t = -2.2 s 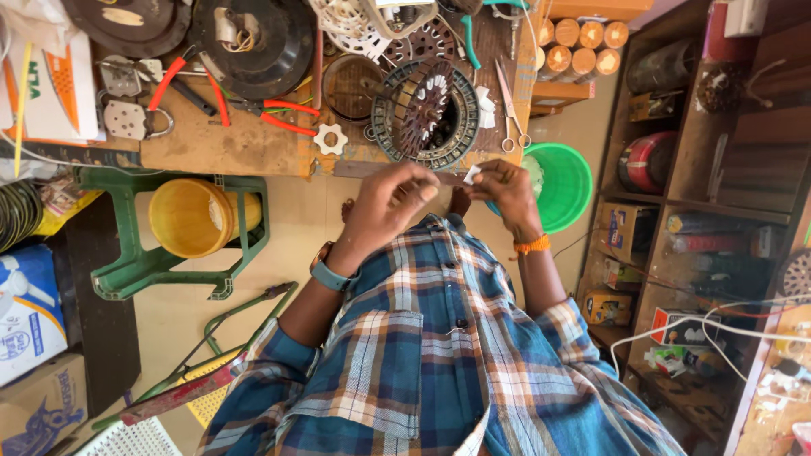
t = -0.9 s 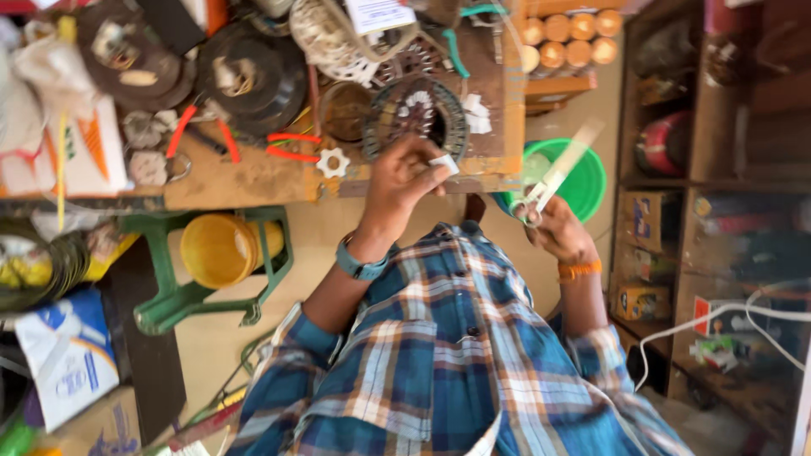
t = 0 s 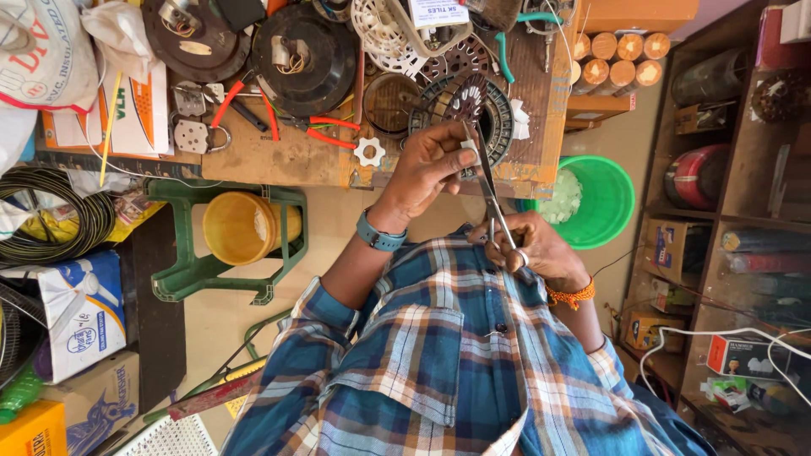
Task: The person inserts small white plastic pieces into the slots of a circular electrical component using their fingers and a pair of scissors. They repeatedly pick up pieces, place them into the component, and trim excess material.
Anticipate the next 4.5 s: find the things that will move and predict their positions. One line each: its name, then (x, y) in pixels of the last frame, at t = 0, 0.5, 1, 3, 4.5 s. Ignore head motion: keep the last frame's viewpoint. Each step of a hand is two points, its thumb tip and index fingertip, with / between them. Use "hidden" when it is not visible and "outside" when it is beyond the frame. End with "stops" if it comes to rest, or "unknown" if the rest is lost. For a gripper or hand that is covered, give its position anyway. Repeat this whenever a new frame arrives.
metal scissors: (489, 193) (477, 191) (484, 210) (534, 90) (534, 90)
small white plastic piece: (470, 151) (457, 157) (460, 180) hidden (474, 194)
left hand: (470, 155)/(475, 140) (458, 162)/(463, 147) (454, 171)/(460, 167) unknown
right hand: (512, 268)/(473, 240) (490, 270)/(482, 252) (497, 272)/(498, 259) (452, 154)/(460, 137) (485, 201)/(487, 201)

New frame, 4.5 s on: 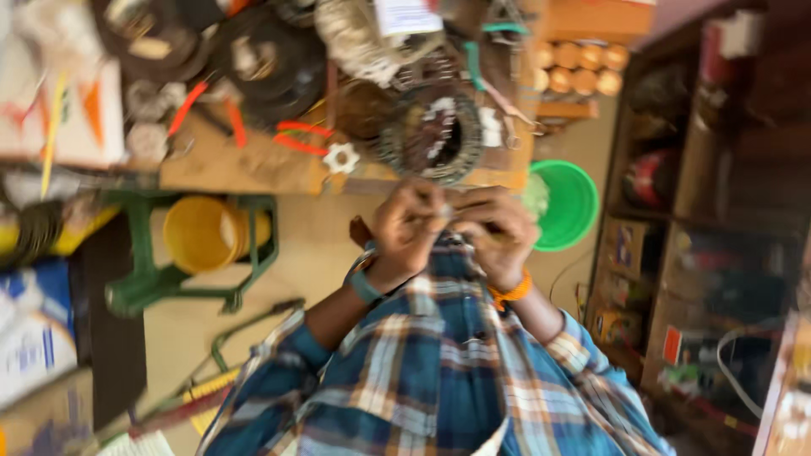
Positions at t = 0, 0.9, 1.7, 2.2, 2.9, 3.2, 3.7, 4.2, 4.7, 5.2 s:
metal scissors: (504, 108) (504, 108) (504, 108) (504, 108) (504, 108) (504, 108) (522, 141) (477, 208) (463, 202) (456, 202)
small white plastic piece: hidden hidden hidden hidden (483, 203) (467, 195) (450, 189) (464, 160) (445, 155) (437, 160)
left hand: (438, 214)/(426, 215) (432, 142)/(412, 101) (438, 113)/(415, 94) (422, 121)/(410, 101) (487, 206)/(487, 194) (469, 202)/(473, 182) (447, 195)/(444, 176) (462, 166)/(459, 125) (442, 160)/(452, 147) (436, 167)/(442, 152)
right hand: (457, 216)/(460, 215) (447, 117)/(451, 106) (491, 111)/(487, 96) (486, 109)/(484, 100) (485, 205)/(493, 205) (508, 156)/(514, 153) (528, 169)/(524, 156) (498, 280)/(452, 250) (478, 276)/(445, 248) (464, 279)/(457, 261)

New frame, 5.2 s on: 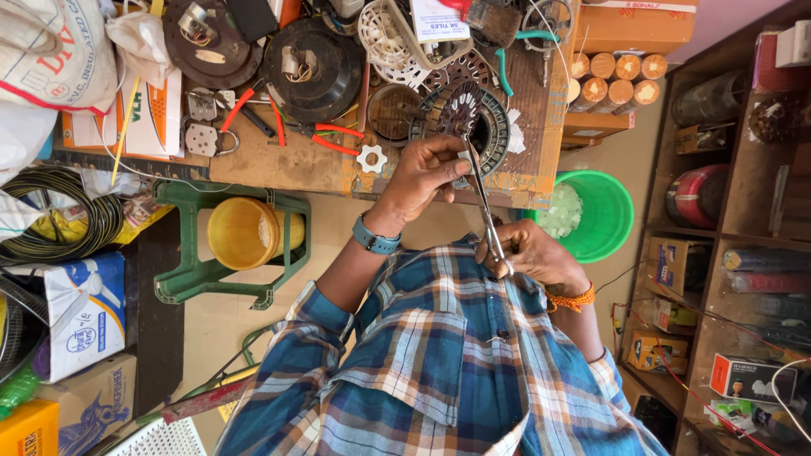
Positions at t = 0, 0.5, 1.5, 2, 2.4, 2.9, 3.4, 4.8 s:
metal scissors: (483, 203) (495, 225) (534, 114) stops
dark round slotted stator core: (455, 114) (455, 114) (455, 114) (455, 114) (455, 114) (455, 114) (455, 114) (431, 122)
small white plastic piece: (465, 160) (469, 192) (413, 185) (418, 179) (423, 175) (429, 168) hidden hidden
left hand: (464, 165)/(471, 152) (459, 186)/(471, 179) (411, 180)/(407, 177) (430, 148)/(429, 143) unknown
right hand: (489, 280)/(482, 263) (518, 281)/(511, 266) (475, 178)/(471, 162) (468, 178)/(475, 165) (461, 187)/(465, 166) (449, 176)/(444, 172) (450, 194)/(450, 183) (445, 107)/(450, 100)

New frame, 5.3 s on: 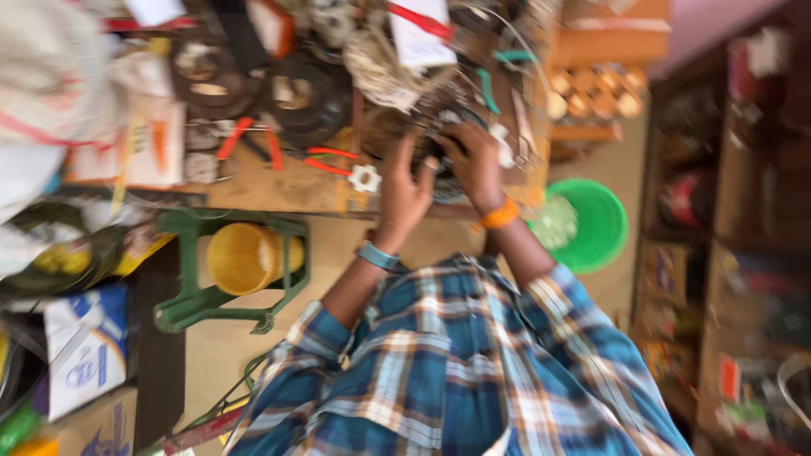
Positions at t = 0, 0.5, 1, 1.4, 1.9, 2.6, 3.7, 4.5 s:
metal scissors: (522, 133) (522, 133) (522, 133) (522, 133) (522, 133) (522, 133) (541, 182) (464, 204)
small white plastic piece: hidden hidden hidden (500, 169) (523, 179) (507, 218) (487, 211) (446, 175)
left hand: (431, 158)/(411, 130) (440, 133)/(420, 118) (440, 124)/(420, 132) (444, 172)/(444, 165) (497, 240)/(499, 219) (505, 217)/(501, 210) (490, 214)/(493, 198) (447, 180)/(456, 168)
right hand: (442, 138)/(443, 130) (508, 153)/(513, 148) (502, 156)/(511, 147) (507, 165)/(509, 156) (531, 183)/(527, 170) (505, 225)/(506, 217) (538, 208)/(550, 186) (476, 287)/(448, 261)

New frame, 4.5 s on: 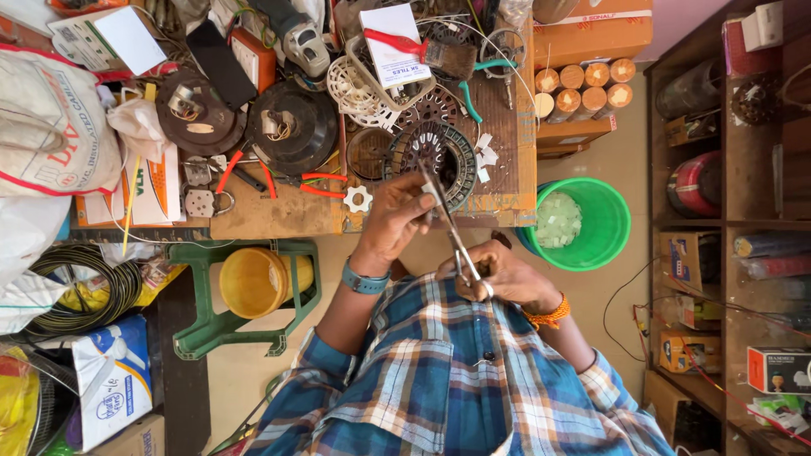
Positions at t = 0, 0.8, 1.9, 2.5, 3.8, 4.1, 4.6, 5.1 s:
metal scissors: (449, 222) (447, 223) (449, 235) (513, 143) (501, 144) stops
small white plastic piece: (430, 194) (426, 190) (412, 203) (404, 223) (432, 210) (429, 216) (427, 244) (437, 218)
left hand: (430, 199)/(439, 185) (423, 193)/(433, 181) (404, 201)/(409, 198) (397, 224)/(397, 213) (424, 212)/(423, 212) (427, 214)/(425, 213) (428, 248)/(416, 246) (431, 229)/(429, 226)
right hand: (467, 304)/(441, 277) (478, 284)/(448, 270) (474, 289)/(468, 280) (517, 166)/(523, 156) (439, 211)/(442, 199) (441, 216)/(442, 206) (433, 244)/(434, 237) (447, 222)/(449, 225)

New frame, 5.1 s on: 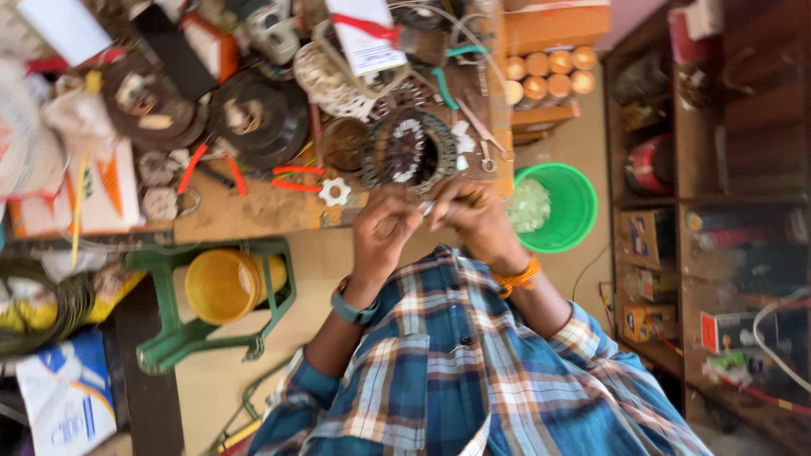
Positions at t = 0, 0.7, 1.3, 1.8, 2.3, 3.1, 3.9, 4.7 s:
metal scissors: (483, 134) (483, 134) (483, 134) (483, 134) (483, 134) (483, 134) (506, 205) (440, 215)
small white plastic piece: hidden hidden hidden hidden hidden (471, 213) (456, 188) (429, 174)
left hand: (421, 218)/(418, 215) (408, 165)/(388, 131) (405, 170)/(385, 142) (407, 159)/(388, 136) (368, 194)/(372, 186) (475, 219)/(473, 208) (453, 188)/(446, 175) (426, 176)/(436, 164)
right hand: (435, 210)/(437, 213) (409, 128)/(414, 125) (441, 132)/(441, 126) (470, 141)/(473, 134) (481, 146)/(477, 137) (497, 158)/(508, 154) (505, 249)/(489, 234) (462, 278)/(429, 257)

